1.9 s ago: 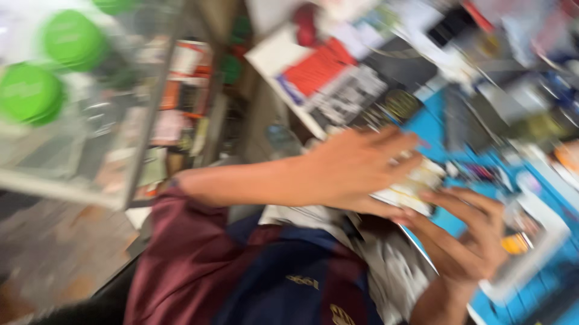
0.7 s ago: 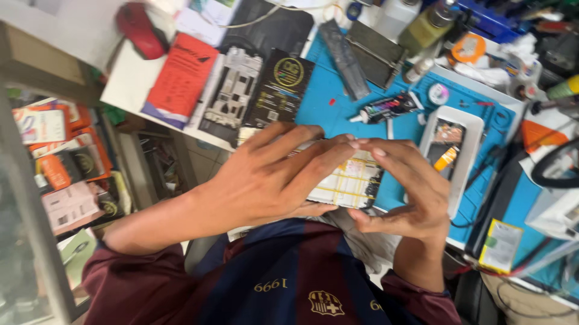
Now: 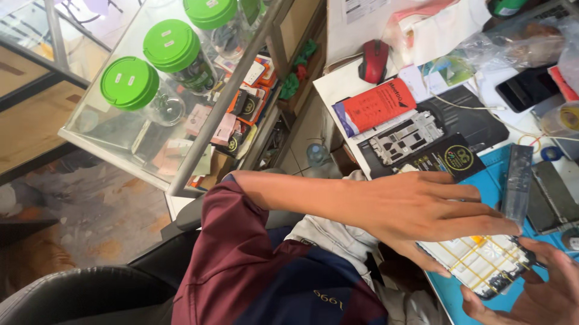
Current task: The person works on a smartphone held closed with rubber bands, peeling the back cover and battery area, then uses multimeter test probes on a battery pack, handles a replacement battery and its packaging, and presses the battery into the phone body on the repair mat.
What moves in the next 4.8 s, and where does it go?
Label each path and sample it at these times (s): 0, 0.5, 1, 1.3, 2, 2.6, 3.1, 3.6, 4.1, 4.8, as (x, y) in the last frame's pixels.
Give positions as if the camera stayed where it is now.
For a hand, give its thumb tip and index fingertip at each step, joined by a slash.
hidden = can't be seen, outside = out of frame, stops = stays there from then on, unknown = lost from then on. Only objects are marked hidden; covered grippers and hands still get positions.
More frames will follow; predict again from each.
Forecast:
smartphone wrapped in rubber bands: (470, 255) (478, 255) (499, 266) (530, 288) (523, 275) (493, 244) (496, 284) (500, 299) (501, 300) (492, 295)
left hand: (437, 275)/(515, 225) (447, 278)/(531, 216) (465, 287)/(572, 243) (499, 308)/outside (490, 299)/(569, 234) (506, 200)/(526, 264) (493, 271)/(458, 279) (477, 319)/(525, 269) (471, 315)/(503, 265) (468, 306)/(502, 254)
right hand: (462, 292)/(553, 247) (469, 291)/(534, 239) (487, 311)/outside (496, 322)/outside (510, 324)/outside (459, 302)/(465, 291) outside outside outside outside

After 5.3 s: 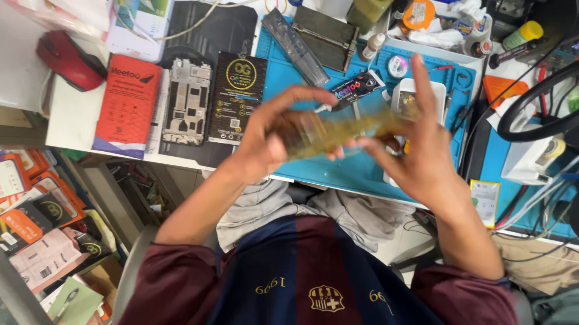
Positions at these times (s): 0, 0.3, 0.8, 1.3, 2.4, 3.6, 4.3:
smartphone wrapped in rubber bands: (327, 132) (327, 86) (354, 124) (341, 149) (333, 157) (334, 145) (299, 103)
yellow rubber band: (385, 137) (378, 141) (415, 127) hidden hidden hidden hidden
left hand: (271, 150)/(326, 100) (280, 89)/(341, 97) (302, 143)/(358, 97) (331, 171)/(336, 105) (328, 187)/(327, 110) (329, 170)/(298, 67) (272, 126)/(309, 91)
right hand: (372, 146)/(435, 76) (444, 151)/(488, 85) (408, 143)/(482, 52) (358, 164)/(362, 140) (346, 186)/(343, 129) (353, 186)/(366, 115) (340, 166)/(353, 136)

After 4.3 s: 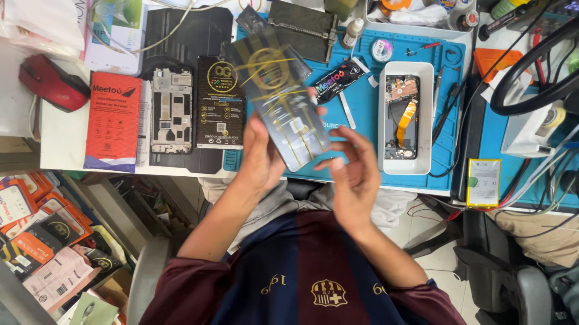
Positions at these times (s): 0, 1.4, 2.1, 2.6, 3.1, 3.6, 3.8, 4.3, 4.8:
smartphone wrapped in rubber bands: (280, 99) (232, 154) (220, 141) (241, 136) (217, 138) (171, 185) (139, 219) (51, 219) (74, 224)
yellow rubber band: hidden outside outside (215, 15) (92, 241) (52, 294) outside outside (28, 254)
left hand: (254, 125)/(292, 85) (199, 129)/(255, 117) (185, 123)/(239, 111) (219, 127)/(265, 118) (204, 165)/(218, 119) (165, 216)/(149, 155) (121, 261)/(122, 176) outside/(29, 174) (16, 281)/(73, 178)
right hand: (331, 159)/(343, 126) outside outside (274, 5)/outside (238, 162)/(125, 101) (205, 179)/(66, 120) (191, 181)/outside (63, 161)/outside (174, 81)/(142, 37)

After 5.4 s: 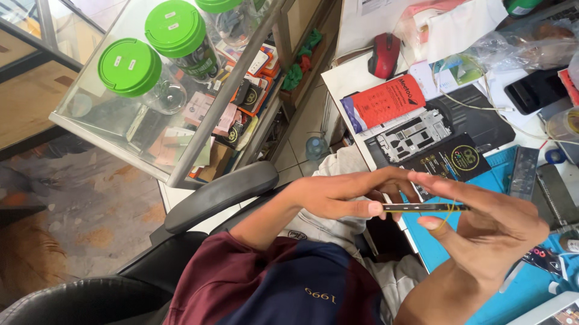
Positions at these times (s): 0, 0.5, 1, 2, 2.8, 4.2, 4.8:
smartphone wrapped in rubber bands: (416, 209) (412, 194) (403, 185) (371, 171) (364, 176) (363, 166) (371, 172)
left hand: (380, 209)/(418, 178) (392, 200)/(422, 172) (405, 192)/(414, 175) (384, 149)/(396, 159) (370, 153)/(372, 176) (356, 138)/(387, 161) (366, 145)/(396, 169)
right hand: (431, 218)/(471, 182) (422, 198)/(431, 177) (416, 178)/(409, 179) (383, 208)/(400, 148) (379, 208)/(397, 157) (563, 107)/outside (567, 109)/outside

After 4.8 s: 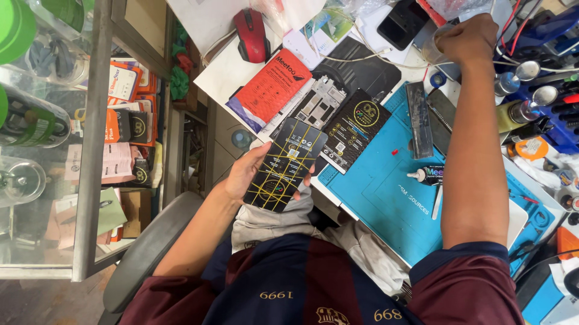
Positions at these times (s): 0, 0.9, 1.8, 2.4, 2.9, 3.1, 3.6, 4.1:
smartphone wrapped in rubber bands: (285, 165) (300, 159) (317, 179) (324, 182) (362, 176) (364, 182) (316, 160) (347, 185)
yellow rubber band: hidden hidden (368, 125) (412, 122) (390, 170) (368, 184) (378, 160) (420, 173)
left hand: (268, 141)/(307, 152) (288, 131)/(326, 144) (307, 138)/(346, 174) (315, 153)/(344, 183) (356, 178)/(341, 188) (370, 186)/(362, 188) (284, 124)/(347, 140) (309, 163)/(376, 159)
right hand: (430, 31)/(441, 29) (438, 50)/(437, 40) (357, 192)/(347, 132) (415, 137)/(402, 104) (390, 183)/(411, 109) (373, 209)/(385, 122) (430, 179)/(422, 117) (488, 178)/(478, 114)

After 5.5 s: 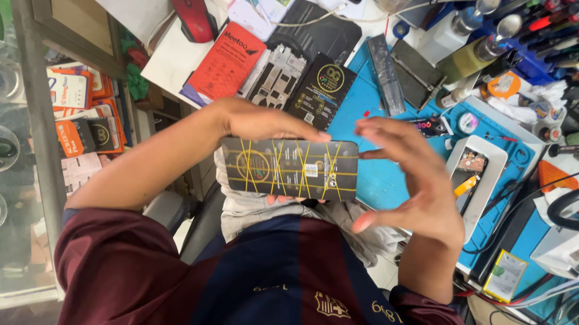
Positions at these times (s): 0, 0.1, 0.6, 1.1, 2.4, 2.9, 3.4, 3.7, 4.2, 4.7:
smartphone wrapped in rubber bands: (289, 169) (290, 170) (295, 182) (341, 192) (360, 200) (360, 196) (357, 191) (344, 191) (338, 196) (361, 199)
left hand: (323, 132)/(333, 141) (318, 136)/(321, 163) (329, 151)/(329, 182) (332, 183)/(337, 199) (339, 186)/(382, 200) (340, 186)/(383, 187) (335, 182)/(375, 187) (316, 155)/(362, 186) (316, 153)/(367, 185) (328, 200)/(378, 195)
right hand: (356, 215)/(368, 127) (339, 229)/(353, 138) (333, 226)/(355, 155) (361, 212)/(389, 180) (378, 204)/(384, 189) (385, 204)/(380, 187) (366, 190)/(373, 178) (365, 205)/(378, 170) (394, 210)/(382, 186) (391, 206)/(384, 184)

